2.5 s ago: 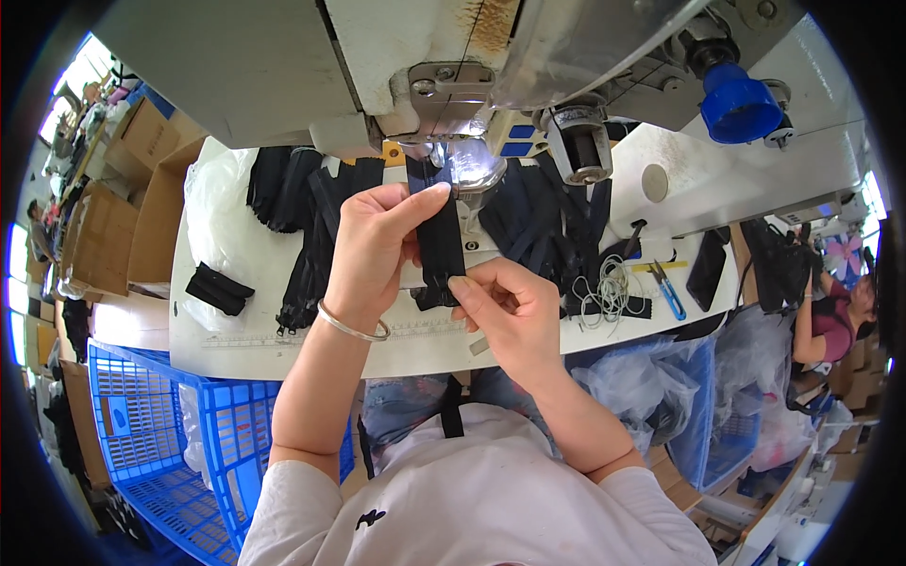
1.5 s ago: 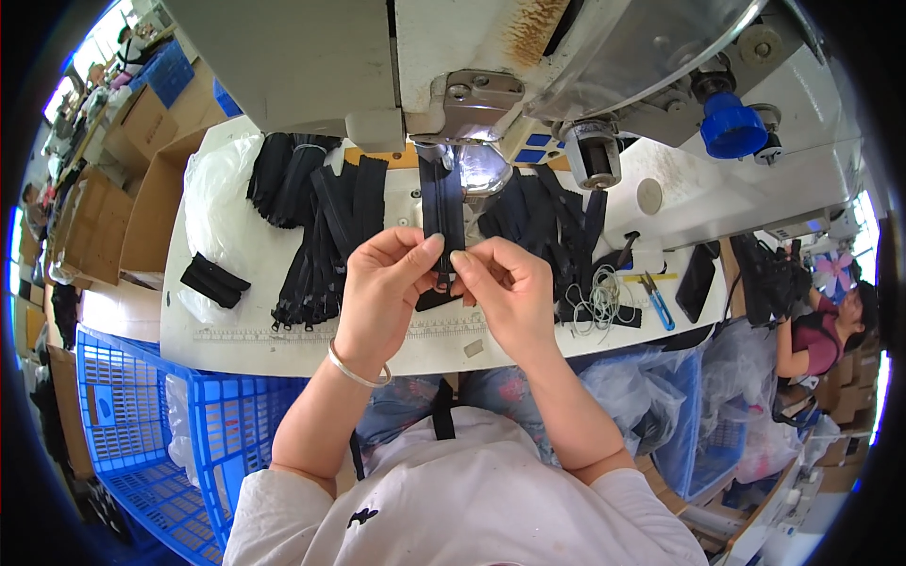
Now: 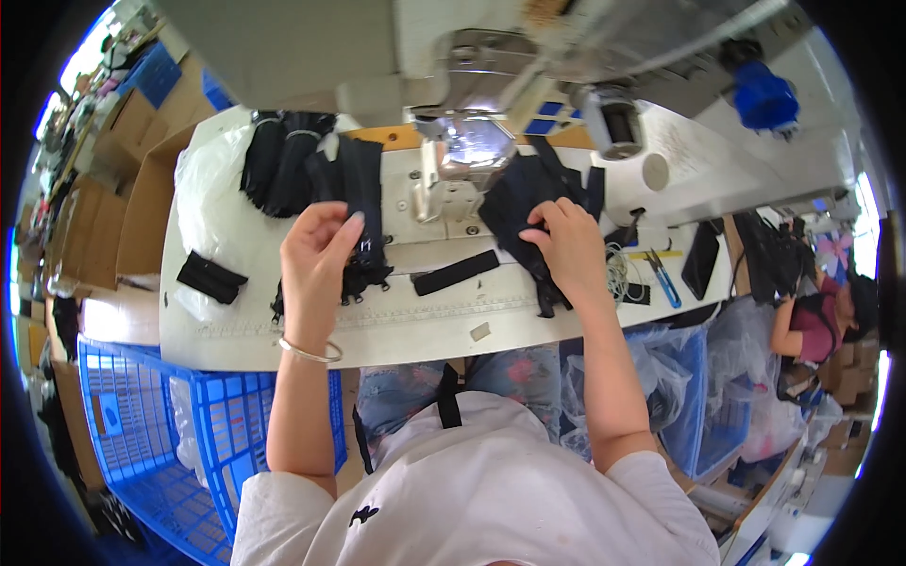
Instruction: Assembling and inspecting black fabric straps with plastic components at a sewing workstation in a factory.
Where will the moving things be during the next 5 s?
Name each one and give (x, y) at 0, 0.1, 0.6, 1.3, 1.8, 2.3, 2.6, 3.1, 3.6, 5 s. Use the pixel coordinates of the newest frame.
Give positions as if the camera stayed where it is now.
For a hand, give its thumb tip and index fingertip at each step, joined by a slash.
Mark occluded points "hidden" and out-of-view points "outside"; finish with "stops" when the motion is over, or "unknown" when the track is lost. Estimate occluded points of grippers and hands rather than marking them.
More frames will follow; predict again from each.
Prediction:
black zipper: hidden (541, 253) (523, 286) (542, 308) (496, 307) (433, 269) (450, 308) (470, 330) (447, 369) (444, 382)
short black fabric strip: (456, 272) (456, 272) (456, 272) (461, 270) (433, 284) (417, 261) (417, 273) (426, 274) stops
left hand: (355, 221)/(350, 219) (336, 226)/(325, 218) (527, 299)/(517, 326) (440, 279)/(427, 272) (434, 307)/(439, 309) (430, 309)/(443, 305) (425, 322)/(444, 287) (466, 311)/(468, 302) (464, 328)/(472, 320) (478, 333)/(486, 316)
right hand: (529, 233)/(541, 219) (542, 217)/(556, 209) (520, 347)/(525, 327) (551, 363)/(549, 333) (514, 359)/(515, 355) (460, 327)/(461, 320) (474, 311)/(474, 306) (488, 305)/(498, 287) (497, 301)/(499, 284) (503, 335)/(501, 327)

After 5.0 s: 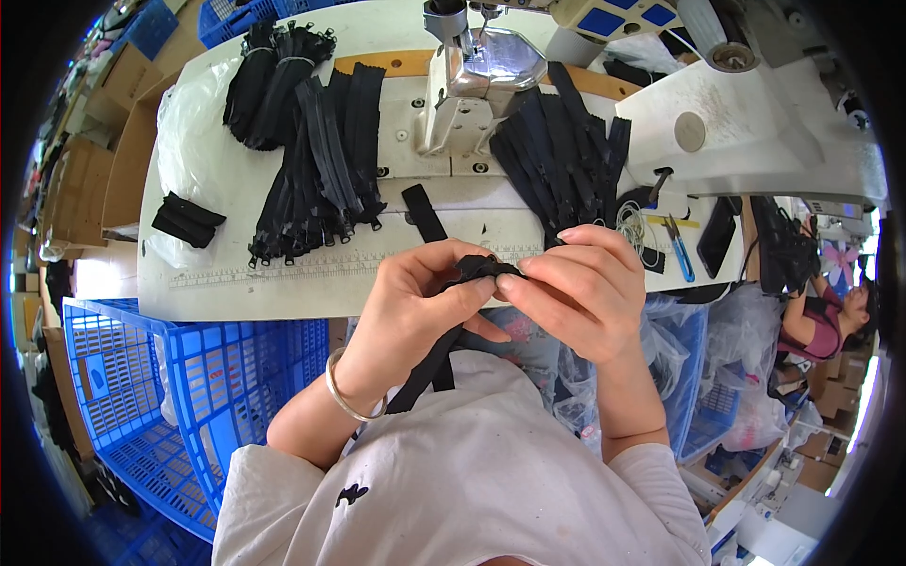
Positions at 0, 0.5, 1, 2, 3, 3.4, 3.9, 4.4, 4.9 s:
black zipper: (442, 340) (447, 325) (487, 291) (510, 293) (527, 306) (532, 330) (545, 309) (545, 290) (540, 311)
left hand: (487, 284)/(496, 264) (482, 251)/(494, 253) (482, 254)/(484, 223) (490, 267)/(482, 233) (488, 273)/(488, 246) (471, 276)/(484, 266) (458, 227)/(482, 245) (513, 255)/(507, 280) (526, 275)/(506, 276)
right hand: (516, 289)/(515, 279) (513, 305)/(523, 280) (513, 240)/(513, 238) (502, 258)/(521, 262) (515, 286)/(539, 289) (517, 304)/(538, 301) (535, 287)/(550, 285) (544, 287)/(549, 271) (534, 289)/(547, 285)

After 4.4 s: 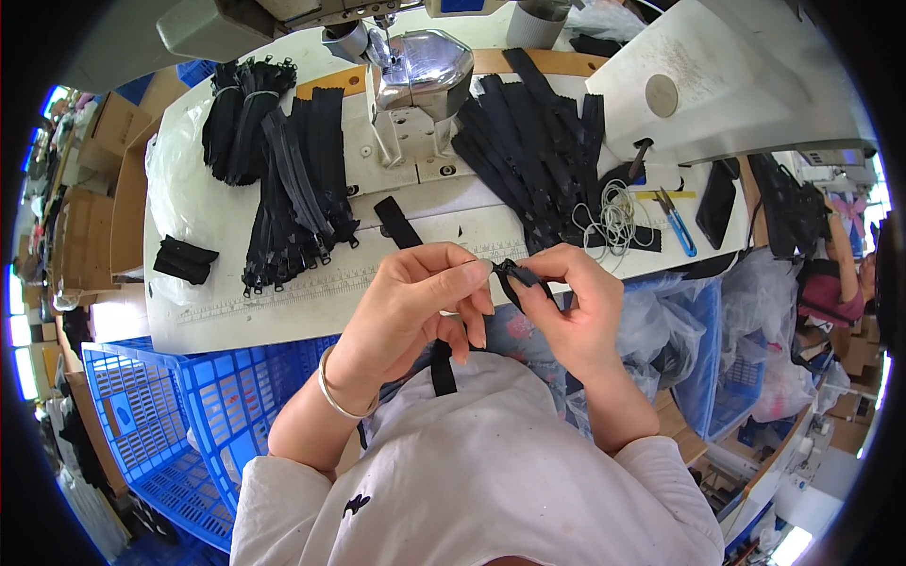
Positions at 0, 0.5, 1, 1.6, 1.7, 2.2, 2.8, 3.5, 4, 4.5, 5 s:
black zipper: (518, 289) (514, 312) (510, 309) (493, 300) (507, 289) (530, 326) (502, 317) (508, 325) (507, 329) (501, 321) (507, 326)
blue-handled thread snips: (677, 224) (677, 224) (677, 224) (677, 224) (677, 224) (677, 224) (681, 218) (568, 302) stops
left hand: (475, 258)/(476, 284) (490, 277)/(472, 281) (483, 278)/(479, 275) (480, 275)/(464, 257) (503, 298)/(484, 251) (519, 302)/(518, 290) (502, 279)/(506, 266) (495, 310)/(497, 295) (500, 313)/(498, 299) (496, 304)/(494, 295) (496, 316)/(498, 306)
right hand: (520, 284)/(522, 268) (507, 288)/(521, 283) (500, 288)/(516, 285) (503, 279)/(504, 267) (511, 270)/(502, 257) (522, 315)/(498, 284) (688, 230)/(696, 223) (548, 325)/(560, 289) (542, 328)/(551, 302) (554, 323)/(559, 304) (543, 318)/(550, 300)

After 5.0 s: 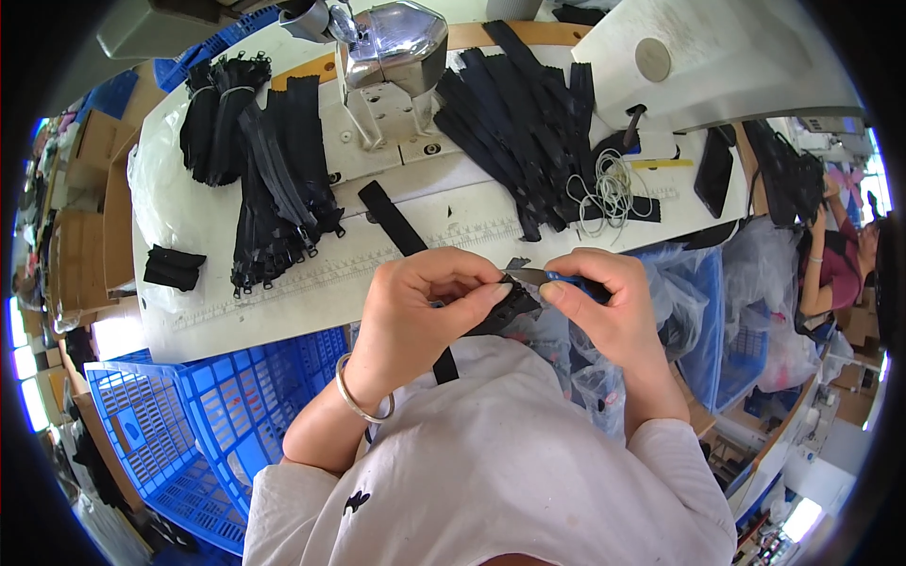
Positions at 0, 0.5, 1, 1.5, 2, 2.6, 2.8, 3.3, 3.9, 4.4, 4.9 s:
black zipper: (503, 307) (504, 315) (521, 342) (505, 317) (494, 273) (376, 215) (389, 216) (389, 205) (387, 210) (371, 185) (353, 136)
short black fabric strip: (395, 224) (395, 224) (395, 224) (395, 224) (407, 221) (379, 218) (368, 217) hidden hidden hidden hidden
blue-handled thread snips: (558, 282) (573, 265) (678, 182) stops
left hand: (490, 297)/(492, 287) (492, 302)/(493, 291) (511, 322)/(517, 312) (455, 282)/(464, 265) (423, 254)/(398, 236) (406, 271)/(414, 261) (398, 256)/(416, 257) (419, 262)/(432, 264) (429, 261)/(431, 254) (393, 200)/(396, 207) (357, 137)/(370, 166)
right hand: (540, 297)/(547, 278) (562, 281)/(559, 265) (680, 184)/(692, 169) (552, 313)/(558, 301) (552, 312)/(548, 303) (433, 281)/(435, 268) (434, 270)/(437, 267) (448, 275)/(457, 273) (439, 273)/(442, 285) (434, 262)/(439, 275) (408, 229)/(415, 242)

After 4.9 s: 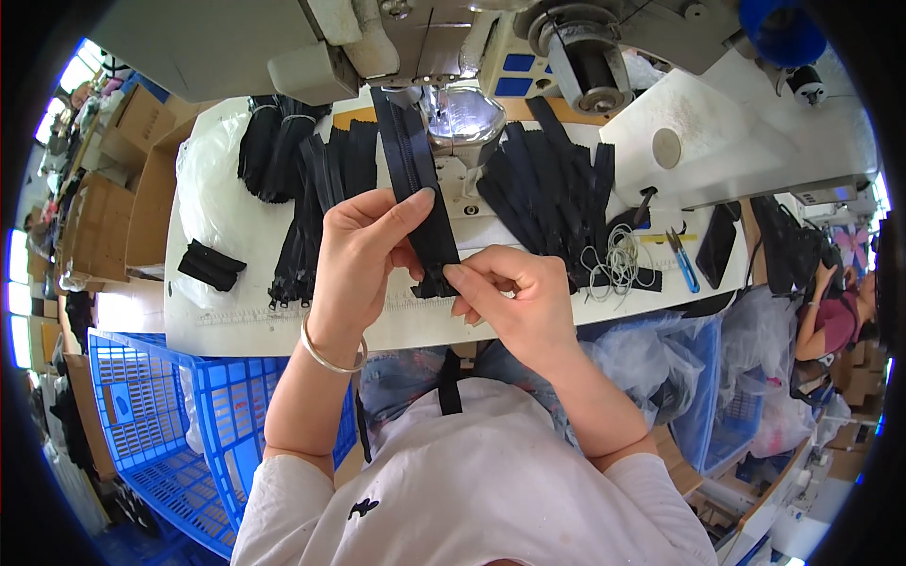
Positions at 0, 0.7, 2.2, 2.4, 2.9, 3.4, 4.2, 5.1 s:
black zipper: (418, 191) (427, 188) (429, 161) (428, 148) (421, 129) (416, 133) (347, 218) (405, 203)
left hand: (422, 194)/(428, 219) (430, 159)/(425, 190) (423, 177)/(420, 184) (421, 148)/(418, 160) (410, 106)/(403, 109) (404, 97)/(393, 105) (397, 246)/(400, 248) (424, 272)/(436, 261)
right hand: (452, 276)/(454, 287) (447, 249)/(447, 264) (454, 211)/(457, 221) (450, 183)/(454, 198) (447, 255)/(448, 266) (448, 310)/(444, 318) (433, 294)/(438, 275) (494, 249)/(480, 262)

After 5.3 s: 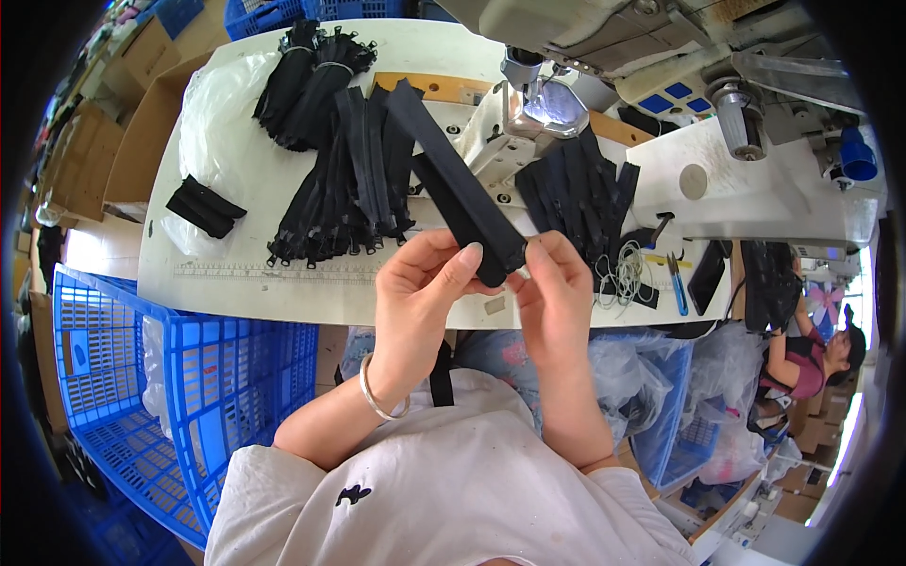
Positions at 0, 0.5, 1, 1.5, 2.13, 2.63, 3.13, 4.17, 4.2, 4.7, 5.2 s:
black zipper: (459, 177) (454, 182) (404, 150) hidden hidden hidden hidden hidden hidden hidden hidden
bunch of black zippers: (345, 184) (345, 184) (347, 185) (415, 255) (440, 293) (414, 275) (488, 313) (478, 279) (478, 278) (476, 266) (481, 265)
left hand: (472, 250)/(482, 240) (452, 256)/(454, 249) (308, 181)/(366, 158) (385, 276)/(440, 217) (434, 339)/(435, 266) (412, 293)/(407, 253) (491, 320)/(487, 279) (467, 266)/(475, 251) (468, 265)/(474, 248) (433, 246)/(449, 228) (476, 276)/(465, 230)
right hand: (530, 250)/(521, 253) (480, 261)/(476, 254) (394, 210)/(416, 173) (489, 259)/(492, 226) (524, 263)/(495, 234) (453, 274)/(481, 203) (495, 276)/(513, 236) (501, 272)/(515, 258) (502, 274)/(516, 258) (486, 280)/(500, 245) (493, 261)/(517, 226)

